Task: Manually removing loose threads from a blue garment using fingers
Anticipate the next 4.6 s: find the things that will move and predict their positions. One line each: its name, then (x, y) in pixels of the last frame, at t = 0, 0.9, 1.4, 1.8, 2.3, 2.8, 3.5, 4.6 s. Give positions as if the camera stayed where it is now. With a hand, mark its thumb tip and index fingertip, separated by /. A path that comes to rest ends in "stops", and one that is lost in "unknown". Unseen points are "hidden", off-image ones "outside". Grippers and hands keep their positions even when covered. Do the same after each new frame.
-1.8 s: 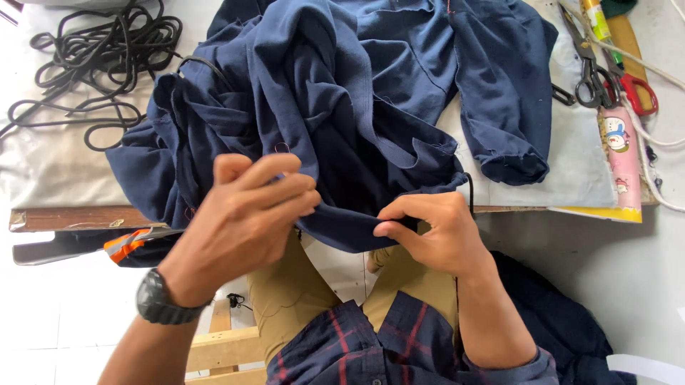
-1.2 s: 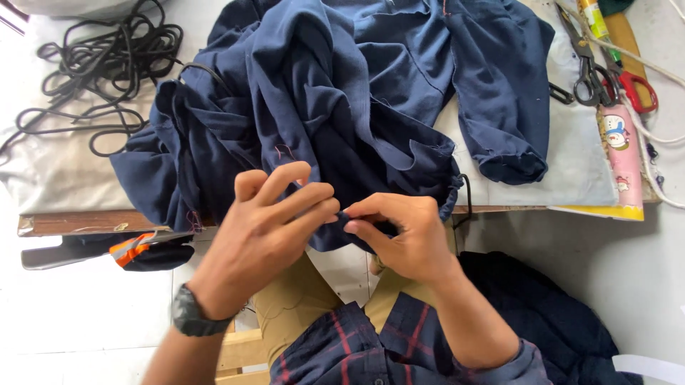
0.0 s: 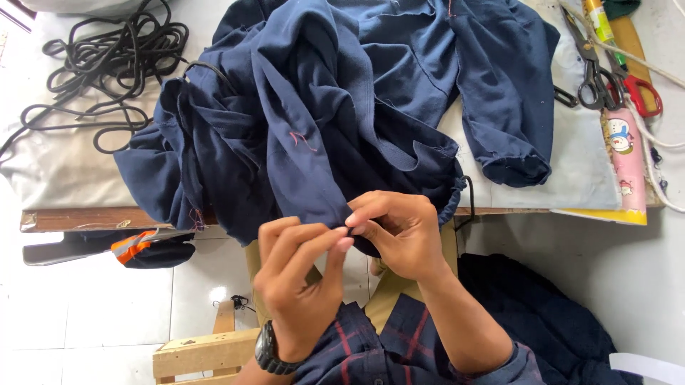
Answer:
left hand: (347, 235)/(344, 235) (343, 230)/(335, 220) (337, 236)/(328, 232) (335, 230)/(337, 221) (346, 237)/(338, 227) (342, 219)/(344, 229) (333, 228)/(317, 222) (337, 235)/(341, 225)
right hand: (352, 222)/(350, 225) (346, 222)/(347, 200) (346, 230)/(340, 227) (342, 236)/(337, 234) (351, 229)/(346, 229) (361, 227)/(359, 242) (352, 233)/(351, 227) (360, 219)/(342, 220)

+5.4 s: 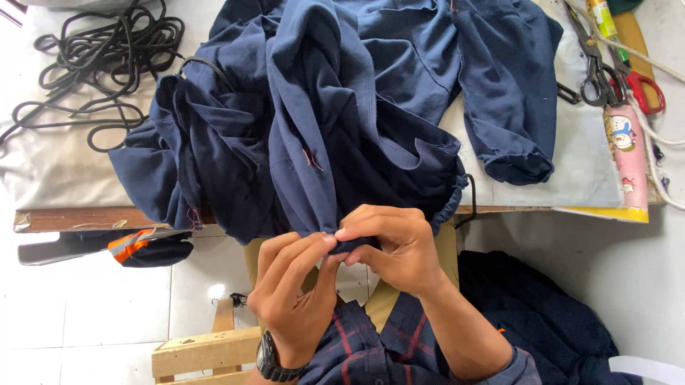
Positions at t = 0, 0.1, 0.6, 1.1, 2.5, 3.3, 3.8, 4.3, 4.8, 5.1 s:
left hand: (331, 244)/(331, 240) (333, 245)/(327, 235) (333, 245)/(335, 246) (327, 242)/(333, 243) (340, 246)/(343, 239) (350, 243)/(336, 222) (342, 238)/(338, 224) (350, 248)/(339, 232) (345, 234)/(340, 224) (351, 238)/(338, 224)
right hand: (341, 258)/(340, 239) (340, 259)/(343, 243) (348, 254)/(344, 235) (342, 248)/(343, 240) (352, 245)/(353, 225) (356, 233)/(351, 224) (346, 232)/(349, 227) (350, 228)/(354, 201) (348, 223)/(344, 229) (351, 218)/(343, 229)

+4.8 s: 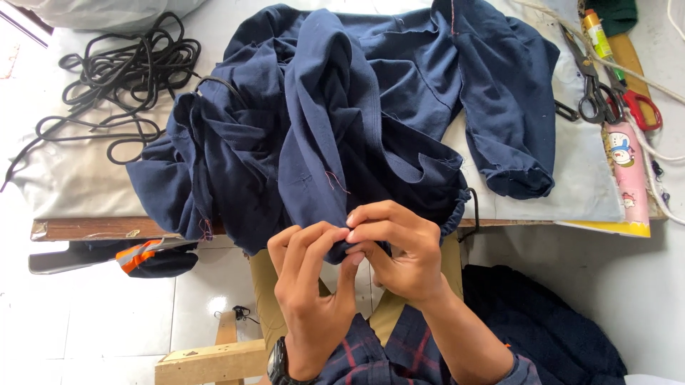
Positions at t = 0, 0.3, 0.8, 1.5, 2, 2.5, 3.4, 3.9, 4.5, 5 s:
left hand: (352, 244)/(348, 234) (357, 247)/(345, 234) (360, 255)/(341, 232) (342, 244)/(343, 231) (317, 200)/(314, 209) (278, 164)/(290, 187) (314, 162)/(317, 182) (335, 162)/(333, 180) (332, 173)/(329, 181) (363, 184)/(352, 182)
right hand: (354, 233)/(351, 239) (357, 229)/(350, 239) (349, 239)/(347, 236) (361, 229)/(356, 230) (345, 231)/(344, 220) (365, 235)/(366, 225) unknown

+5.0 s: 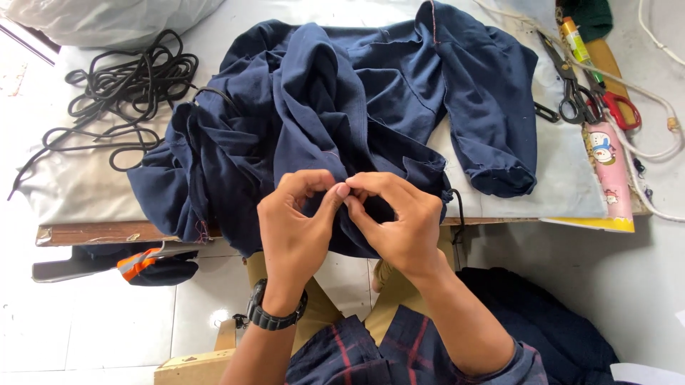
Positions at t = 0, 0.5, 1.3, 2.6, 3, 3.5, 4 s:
left hand: (349, 185)/(338, 183) (338, 189)/(336, 179) (331, 193)/(325, 193) (330, 208)/(333, 202) (328, 209)/(332, 204) (327, 204)/(325, 195) (331, 208)/(326, 205)
right hand: (344, 189)/(346, 181) (341, 186)/(342, 190) (337, 202)/(331, 187) (340, 199)/(341, 203) (342, 196)/(343, 203) (346, 202)/(348, 212) (339, 203)/(331, 196)

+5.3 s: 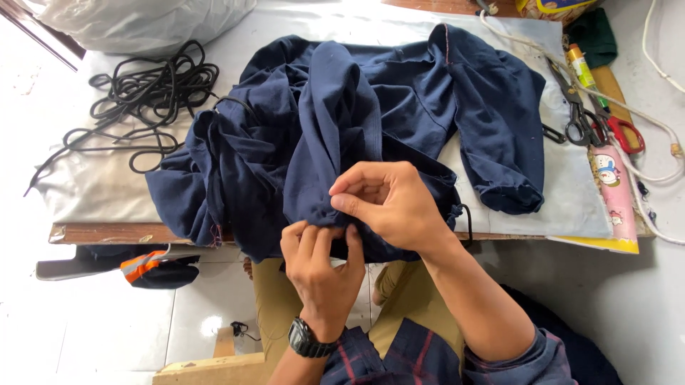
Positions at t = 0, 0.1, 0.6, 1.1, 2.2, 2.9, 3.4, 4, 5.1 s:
left hand: (348, 224)/(342, 234) (367, 223)/(337, 232) (380, 249)/(376, 268) (353, 229)/(355, 229) (331, 207)/(336, 213) (346, 218)/(341, 232) (368, 212)/(368, 212) (354, 201)/(351, 221) (356, 209)/(361, 207)
right hand: (331, 200)/(332, 197) (332, 200)/(334, 197) (334, 173)/(336, 171) (332, 218)/(326, 191) (344, 220)/(338, 211) (359, 216)/(354, 217) (375, 211)/(370, 211) (382, 212)/(376, 216) (374, 212)/(369, 214)

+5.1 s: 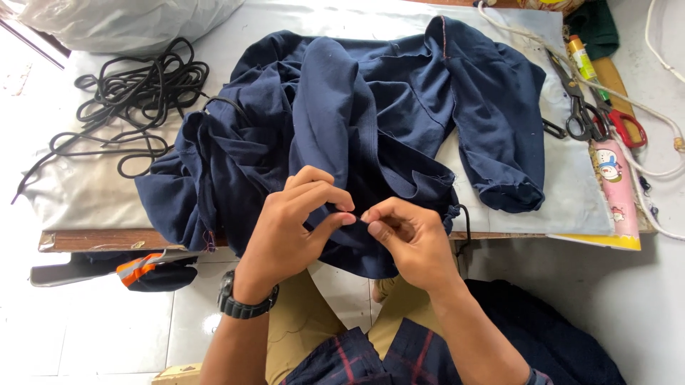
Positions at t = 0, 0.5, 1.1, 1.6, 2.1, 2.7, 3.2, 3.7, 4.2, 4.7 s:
left hand: (350, 214)/(355, 214) (358, 214)/(335, 203) (351, 213)/(354, 216) (348, 218)/(355, 221) (350, 221)/(357, 224) (354, 220)/(336, 198) (352, 214)/(349, 218) (349, 221)/(351, 228) (362, 231)/(359, 233) (356, 242)/(355, 240)
right hand: (369, 217)/(364, 219) (364, 218)/(355, 212) (362, 215)/(362, 210) (358, 218)/(358, 214) (358, 217)/(359, 213) (361, 208)/(359, 207) (358, 213)/(355, 210) (363, 225)/(356, 212) (360, 241)/(364, 232) (362, 235)/(355, 231)

